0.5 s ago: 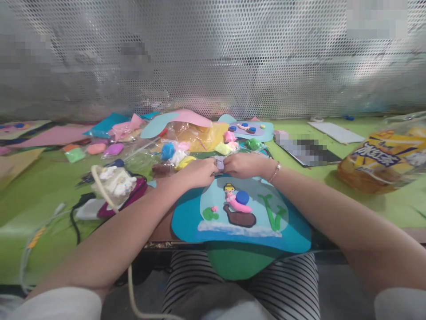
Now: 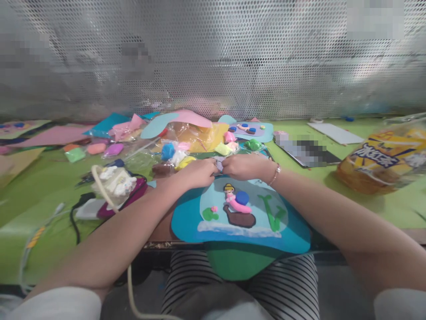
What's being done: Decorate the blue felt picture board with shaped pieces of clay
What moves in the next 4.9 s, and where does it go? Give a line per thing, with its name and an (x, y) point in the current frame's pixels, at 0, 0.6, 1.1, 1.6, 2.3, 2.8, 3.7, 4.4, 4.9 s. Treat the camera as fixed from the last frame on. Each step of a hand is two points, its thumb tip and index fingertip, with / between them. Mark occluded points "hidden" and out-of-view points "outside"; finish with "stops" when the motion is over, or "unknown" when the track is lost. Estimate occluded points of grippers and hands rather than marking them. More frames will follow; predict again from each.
left hand: (211, 176)/(213, 179) (213, 176)/(219, 179) (213, 177)/(218, 180) (211, 175)/(216, 177) (211, 174)/(214, 177) (212, 173)/(216, 174) (213, 175)/(221, 179) stops
right hand: (228, 173)/(229, 177) (228, 172)/(227, 177) (226, 174)/(226, 178) (225, 174)/(223, 179) (221, 174)/(221, 178) (220, 171)/(220, 174) (224, 166)/(221, 168) stops

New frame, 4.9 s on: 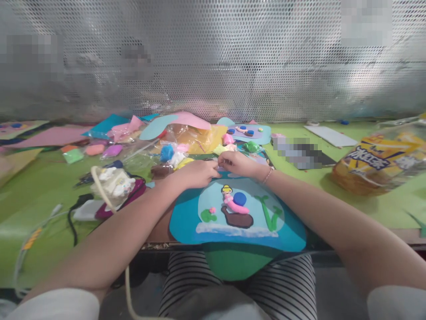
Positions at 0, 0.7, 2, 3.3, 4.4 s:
left hand: (210, 176)/(220, 179) (221, 173)/(212, 173) (220, 172)/(213, 169) (220, 172)/(211, 170) (213, 179)/(211, 183)
right hand: (224, 165)/(220, 166) (224, 164)/(219, 166) (218, 160)/(215, 164) (217, 161)/(216, 164) (219, 162)/(213, 161)

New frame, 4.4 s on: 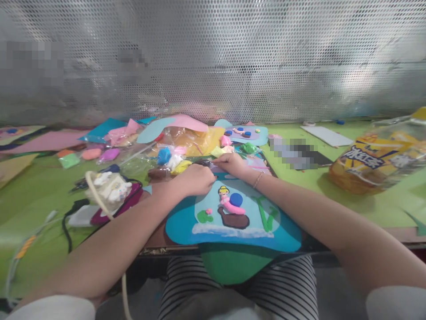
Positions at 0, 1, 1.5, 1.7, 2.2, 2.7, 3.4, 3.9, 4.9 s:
left hand: (211, 182)/(209, 185) (215, 175)/(212, 164) (215, 175)/(212, 165) (212, 170)/(211, 165) (207, 165)/(209, 165) (203, 167)/(204, 160) (205, 168)/(209, 160) (209, 165)/(207, 158) (213, 168)/(209, 164)
right hand: (216, 164)/(211, 163) (215, 162)/(215, 169) (216, 163)/(214, 169) (218, 162)/(213, 165) (216, 163)/(219, 165) (217, 162)/(221, 165) (218, 161)/(216, 162) (218, 160)/(218, 161) (217, 160)/(216, 165)

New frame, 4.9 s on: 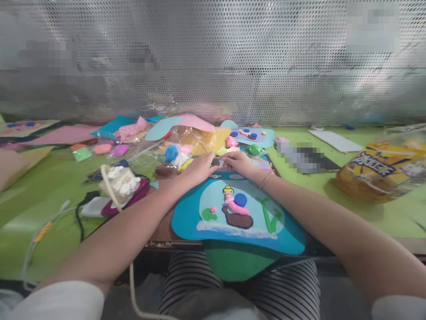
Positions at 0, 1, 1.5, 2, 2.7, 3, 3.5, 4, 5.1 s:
left hand: (219, 167)/(215, 163) (222, 172)/(216, 169) (222, 173)/(216, 169) (222, 174)/(216, 170) (222, 174)/(217, 170) (221, 171)/(215, 168) (221, 171)/(214, 168) (219, 170)/(212, 166) (209, 165)/(209, 160)
right hand: (223, 160)/(221, 165) (223, 165)/(222, 168) (223, 166)/(222, 170) (224, 167)/(222, 170) (223, 167)/(222, 170) (223, 164)/(222, 168) (228, 158)/(227, 162) (226, 157)/(223, 156) (223, 162)/(224, 161)

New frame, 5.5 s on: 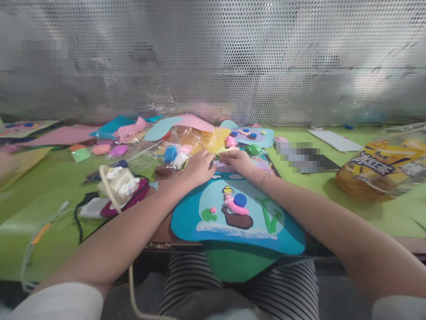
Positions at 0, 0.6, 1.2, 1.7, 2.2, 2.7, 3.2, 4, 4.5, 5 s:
left hand: (214, 166)/(215, 160) (214, 165)/(215, 161) (214, 166)/(215, 162) (215, 166)/(215, 163) (214, 166)/(214, 165) (215, 167)/(215, 166) (215, 167)/(214, 167) (215, 166)/(214, 168) (217, 170)/(214, 168) (219, 174)/(215, 170)
right hand: (222, 161)/(218, 158) (221, 161)/(219, 157) (220, 163)/(219, 159) (220, 163)/(219, 160) (221, 161)/(217, 157) (220, 166)/(221, 165) (221, 164)/(219, 164) (226, 177)/(224, 176) stops

